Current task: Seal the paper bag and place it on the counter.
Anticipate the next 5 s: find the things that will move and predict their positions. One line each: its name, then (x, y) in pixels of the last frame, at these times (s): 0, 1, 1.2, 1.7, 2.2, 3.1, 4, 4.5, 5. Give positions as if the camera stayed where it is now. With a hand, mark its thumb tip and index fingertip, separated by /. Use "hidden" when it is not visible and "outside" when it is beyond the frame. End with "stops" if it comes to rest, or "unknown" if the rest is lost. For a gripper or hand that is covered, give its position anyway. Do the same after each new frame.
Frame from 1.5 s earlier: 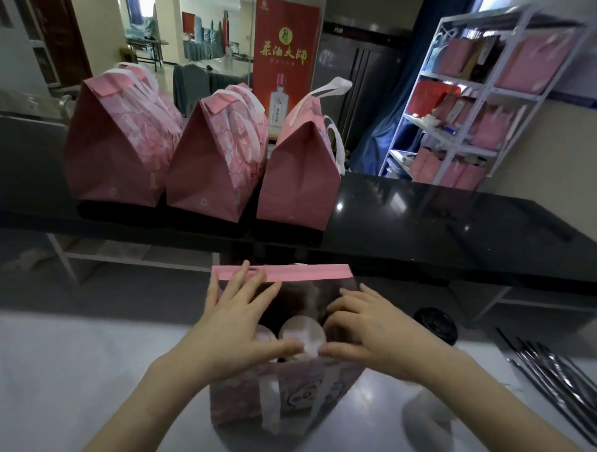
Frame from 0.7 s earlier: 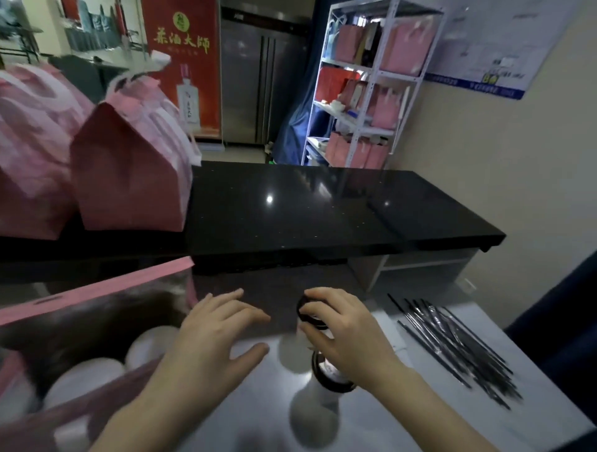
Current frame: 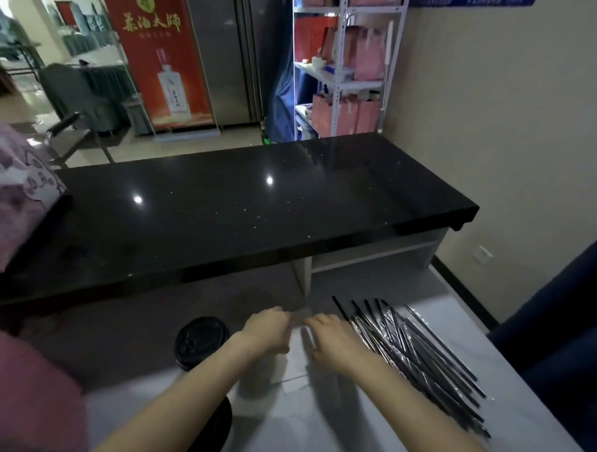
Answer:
white folded tissue: (298, 349) (275, 303) (159, 302) outside outside hidden hidden hidden outside
black wrapped straw: hidden hidden hidden hidden hidden hidden (387, 380) (393, 363) (183, 340)
left hand: (284, 346)/(287, 327) (251, 304)/(253, 299) (112, 315)/(107, 303) outside outside (288, 347)/(283, 345) (379, 368)/(375, 360) (376, 353)/(376, 349) (161, 348)/(157, 342)
right hand: (310, 348)/(306, 320) (288, 300)/(285, 291) (167, 301)/(158, 291) outside outside (318, 351)/(319, 342) (399, 424)/(403, 409) (410, 377)/(405, 367) (212, 341)/(201, 329)

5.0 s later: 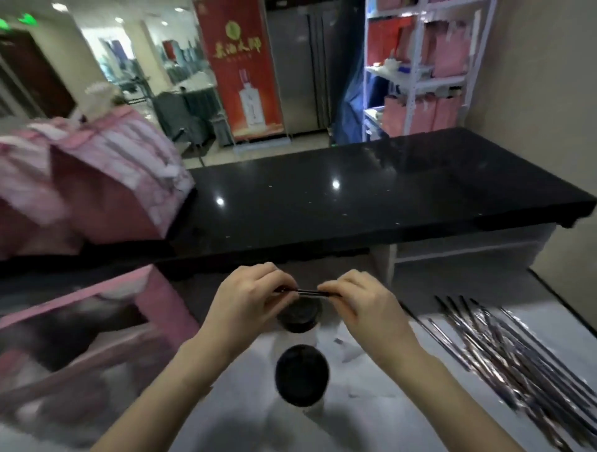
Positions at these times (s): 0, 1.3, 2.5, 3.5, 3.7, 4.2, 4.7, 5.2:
pink patterned bag with white handles: (89, 359) (12, 394) (76, 359) (77, 380) (69, 383) (76, 378) (54, 387) outside
left hand: (292, 296)/(290, 291) outside/(6, 349) (42, 341)/(29, 329) (56, 338)/(61, 335) (72, 333)/(79, 327) (69, 336)/(68, 330) outside outside
right hand: (330, 298)/(321, 287) (76, 343)/(74, 317) (147, 308)/(137, 289) (135, 307)/(130, 306) (101, 322)/(99, 314) (134, 314)/(128, 307) (136, 298)/(126, 297) (38, 442)/(57, 381)

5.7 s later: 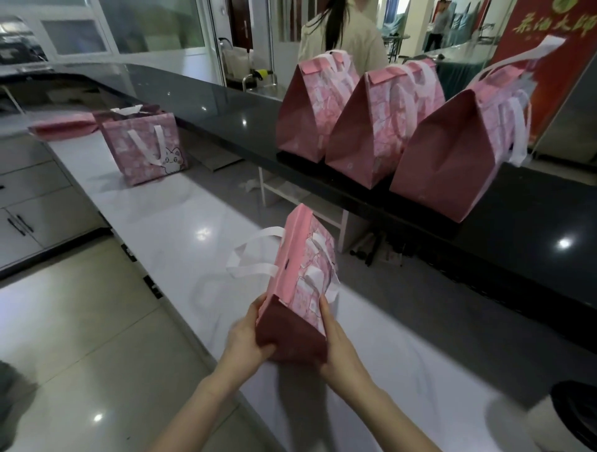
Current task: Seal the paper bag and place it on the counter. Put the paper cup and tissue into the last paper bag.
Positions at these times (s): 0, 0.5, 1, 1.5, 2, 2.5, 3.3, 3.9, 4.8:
pink patterned bag with white handles: (297, 291) (204, 241) (147, 154) (208, 103) (250, 102) (270, 98) (265, 101) stops
pink patterned bag with white handles: (143, 145) (143, 145) (143, 145) (143, 145) (143, 145) (143, 145) (139, 145) (151, 156) (328, 327)
left hand: (273, 350)/(272, 297) (180, 291)/(174, 249) (128, 193)/(111, 157) (188, 129)/(181, 96) (232, 121)/(233, 93) (244, 117)/(252, 89) (118, 124)/(121, 117) (116, 141)/(114, 136) (274, 275)/(266, 262)
right hand: (318, 356)/(321, 293) (225, 301)/(217, 241) (163, 203)/(142, 144) (214, 140)/(210, 86) (252, 129)/(252, 83) (265, 124)/(280, 96) (136, 122)/(126, 107) (156, 138)/(154, 135) (314, 350)/(306, 340)

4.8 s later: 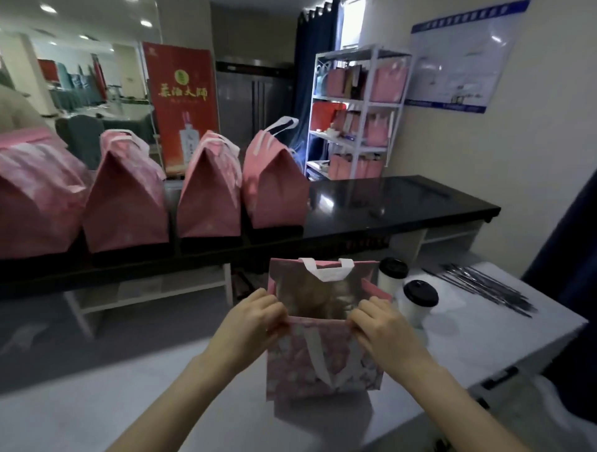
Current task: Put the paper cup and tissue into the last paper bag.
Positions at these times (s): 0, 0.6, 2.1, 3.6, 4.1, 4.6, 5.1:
pink patterned bag with white handles: (324, 334) (325, 286) (351, 293) (365, 300) (364, 299) (364, 299) (360, 292)
white paper cup with black lid: (417, 302) (417, 302) (421, 287) (355, 322) (354, 322) (349, 322) (353, 311)
left hand: (286, 332)/(276, 326) (314, 285)/(313, 277) (381, 304)/(360, 254) (394, 330)/(360, 263) (380, 310)/(353, 254) (381, 320)/(356, 257) (375, 309)/(353, 251)
right hand: (356, 337)/(357, 332) (361, 279)/(361, 272) (436, 294)/(411, 267) (359, 319)/(336, 286) (360, 324)/(342, 312) (354, 331)/(333, 307) (360, 316)/(340, 301)

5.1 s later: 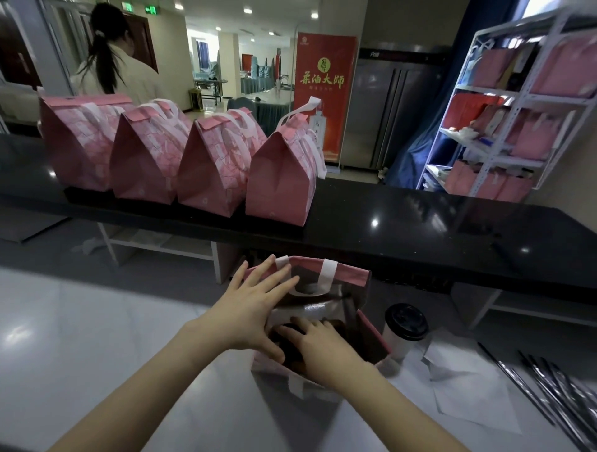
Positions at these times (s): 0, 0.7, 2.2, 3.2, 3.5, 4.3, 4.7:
pink patterned bag with white handles: (317, 328) (310, 322) (311, 334) (316, 330) (319, 331) (311, 329) (309, 317)
white paper cup with black lid: (291, 345) (312, 335) stops
white paper cup with black lid: (403, 330) (404, 327) (340, 330) (334, 336) (336, 339) (338, 330) hidden
left hand: (288, 355)/(300, 272) (340, 354)/(343, 282) (319, 373)/(324, 286) (321, 368)/(309, 279) (324, 370)/(321, 285) (325, 355)/(319, 279) (315, 301)/(309, 266)
right hand: (287, 355)/(278, 325) (404, 327)/(403, 310) (347, 353)/(320, 306) (339, 353)/(323, 305) (340, 359)/(325, 312) (321, 354)/(311, 315) (339, 327)/(344, 314)

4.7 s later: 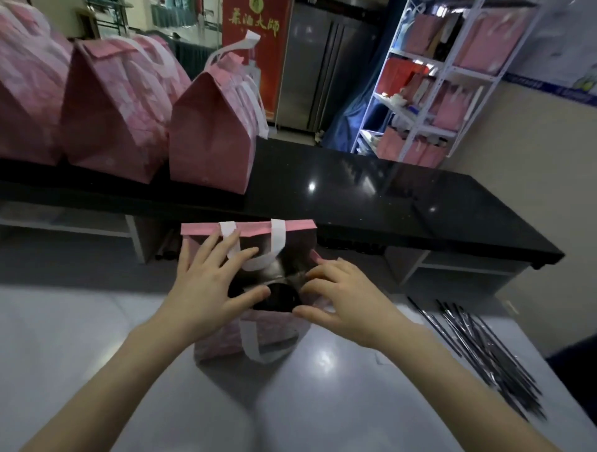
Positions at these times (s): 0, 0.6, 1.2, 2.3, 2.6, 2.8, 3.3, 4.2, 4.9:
white crumpled tissue: (415, 336) (415, 336) (400, 336) (407, 330) (403, 332) (396, 338) (372, 291) (266, 299) (266, 299)
left hand: (266, 284)/(256, 242) (300, 261)/(291, 256) (390, 337)/(380, 314) (413, 319)/(408, 319) (406, 321)/(402, 311) (414, 333)/(388, 303) (313, 297)/(322, 282) (270, 286)/(245, 234) (445, 349)/(455, 347)
right hand: (294, 309)/(296, 292) (367, 286)/(363, 273) (406, 338)/(401, 319) (411, 333)/(411, 310) (412, 327)/(421, 312) (409, 332)/(416, 307) (394, 290)/(404, 262) (298, 283)/(292, 266) (479, 347)/(473, 335)

